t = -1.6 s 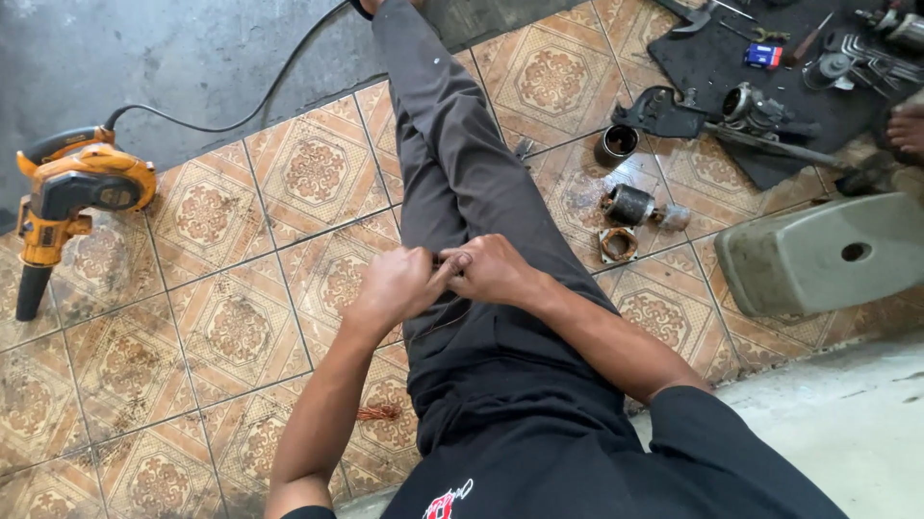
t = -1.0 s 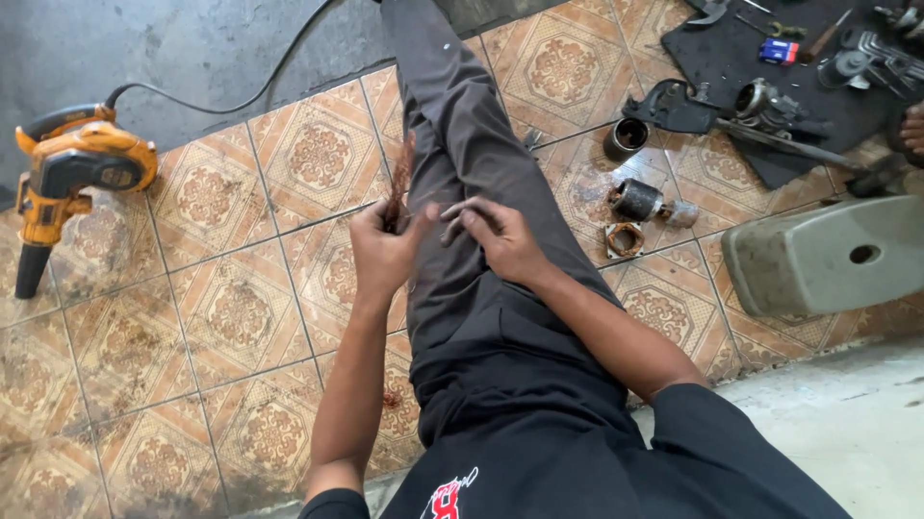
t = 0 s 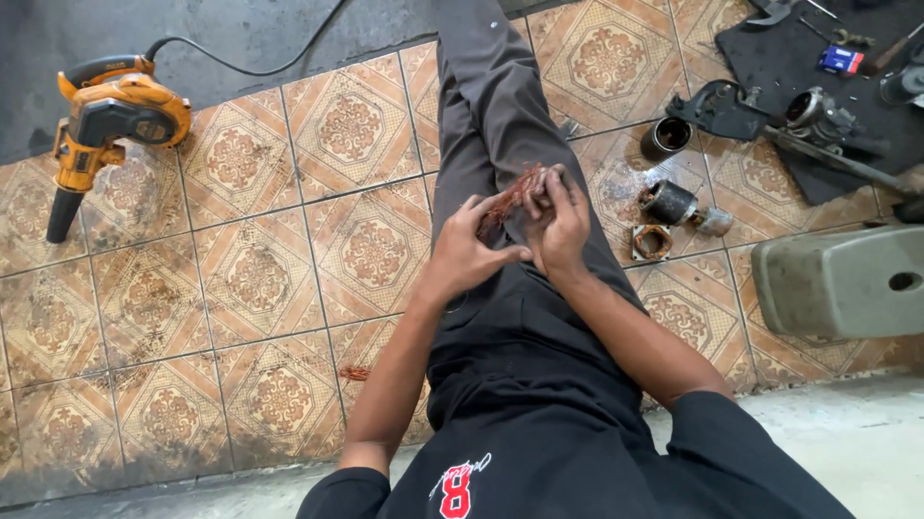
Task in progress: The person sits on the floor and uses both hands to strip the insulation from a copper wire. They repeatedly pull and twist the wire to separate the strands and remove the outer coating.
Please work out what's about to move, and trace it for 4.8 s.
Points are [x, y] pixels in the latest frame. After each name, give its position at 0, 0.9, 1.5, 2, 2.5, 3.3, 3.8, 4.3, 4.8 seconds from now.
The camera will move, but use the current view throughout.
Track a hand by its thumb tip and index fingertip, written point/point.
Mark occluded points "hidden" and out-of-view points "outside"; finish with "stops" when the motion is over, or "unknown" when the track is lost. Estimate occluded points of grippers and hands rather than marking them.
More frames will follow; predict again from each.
bundle of copper wire: [510, 199] [508, 211] [531, 228] [530, 233] [526, 237] [530, 234] [537, 226] [369, 144] [328, 150]
left hand: [536, 256]/[509, 197] [508, 247]/[511, 245] [519, 255]/[514, 267] [540, 262]/[512, 269] [531, 244]/[512, 276] [541, 251]/[538, 273] [532, 223]/[511, 264] [356, 154]/[399, 204] [305, 152]/[362, 189]
right hand: [550, 169]/[537, 184] [560, 164]/[551, 173] [563, 158]/[543, 200] [567, 154]/[549, 197] [555, 158]/[554, 201] [576, 149]/[568, 192] [585, 140]/[574, 185] [471, 302]/[450, 187] [501, 215]/[488, 219]

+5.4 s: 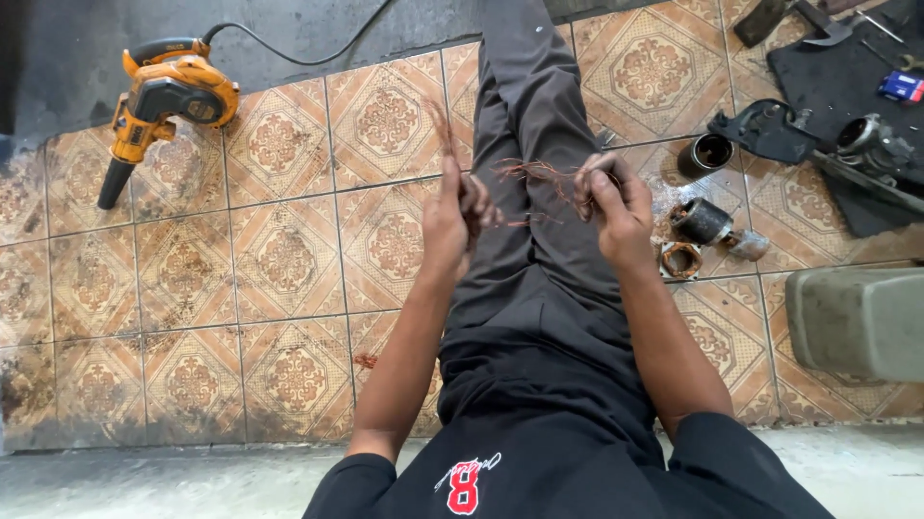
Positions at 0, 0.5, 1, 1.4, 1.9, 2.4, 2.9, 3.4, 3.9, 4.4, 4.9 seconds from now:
bundle of copper wire: [453, 166] [527, 199] [544, 225] [564, 225] [503, 219] [512, 207] [528, 210] [529, 214] [535, 208] [534, 220] [549, 215]
left hand: [442, 157]/[466, 209] [527, 214]/[539, 257] [557, 230]/[544, 258] [524, 257]/[517, 238] [422, 194]/[457, 219] [414, 187]/[454, 223] [435, 184]/[473, 222] [446, 188]/[480, 225] [436, 191]/[460, 182] [488, 188]/[495, 188] [546, 238]/[541, 234]
right hand: [596, 171]/[585, 185] [583, 165]/[571, 173] [566, 163]/[570, 204] [634, 149]/[619, 172] [563, 177]/[547, 193] [590, 183]/[543, 178] [536, 180]/[526, 211] [561, 169]/[556, 218] [597, 153]/[587, 199] [559, 164]/[564, 206] [563, 162]/[552, 192]

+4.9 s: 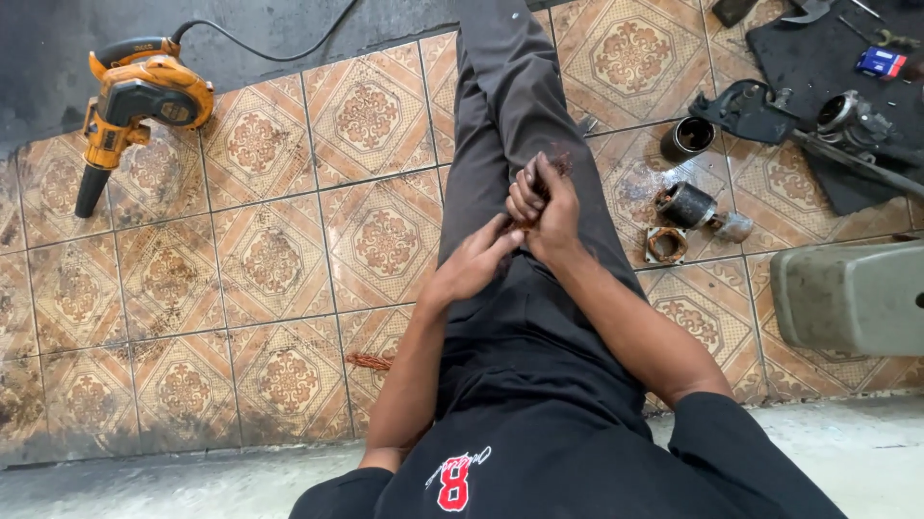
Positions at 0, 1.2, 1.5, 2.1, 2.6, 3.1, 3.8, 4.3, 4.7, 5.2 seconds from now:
bundle of copper wire: [530, 209] [515, 200] [517, 198] [521, 218] [528, 212] [530, 212] [507, 212] [488, 223] [479, 229] [449, 231]
left hand: [527, 233]/[523, 228] [519, 230]/[507, 264] [515, 234]/[499, 272] [501, 235]/[517, 261] [513, 239]/[518, 265] [516, 238]/[525, 239] [519, 231]/[502, 166] [433, 177]/[480, 155] [408, 173]/[460, 198] [344, 178]/[404, 205]
right hand: [542, 155]/[532, 185] [520, 163]/[506, 189] [519, 164]/[504, 188] [512, 179]/[525, 198] [529, 156]/[537, 203] [508, 170]/[525, 198] [483, 211]/[494, 224] [467, 231]/[479, 229] [469, 245]/[478, 218] [460, 229]/[456, 241]

